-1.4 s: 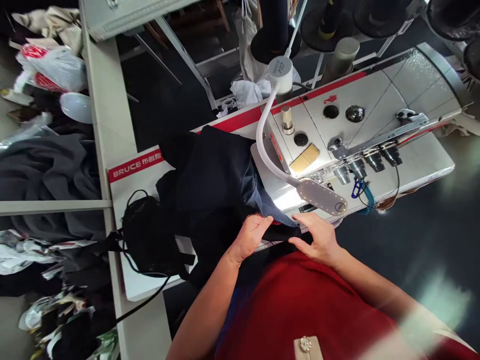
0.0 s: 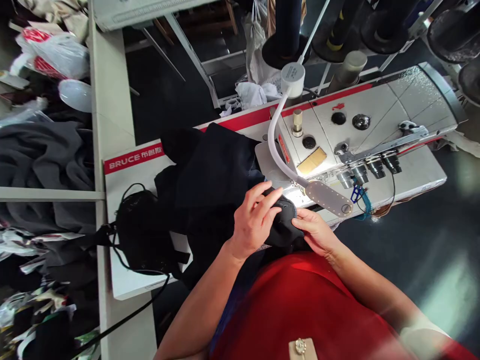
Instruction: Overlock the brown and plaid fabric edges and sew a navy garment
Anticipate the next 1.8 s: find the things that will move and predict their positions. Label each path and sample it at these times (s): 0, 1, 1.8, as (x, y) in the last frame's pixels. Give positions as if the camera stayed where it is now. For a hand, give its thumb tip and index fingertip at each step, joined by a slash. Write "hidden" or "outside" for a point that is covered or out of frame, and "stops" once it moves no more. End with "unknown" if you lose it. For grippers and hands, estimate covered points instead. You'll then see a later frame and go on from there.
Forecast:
navy garment: (221, 190) (220, 186) (205, 191)
left hand: (276, 207)/(280, 192) (276, 193)/(276, 203) (261, 193)/(265, 197)
right hand: (292, 221)/(283, 211) (279, 228)/(281, 233) (274, 218)/(272, 217)

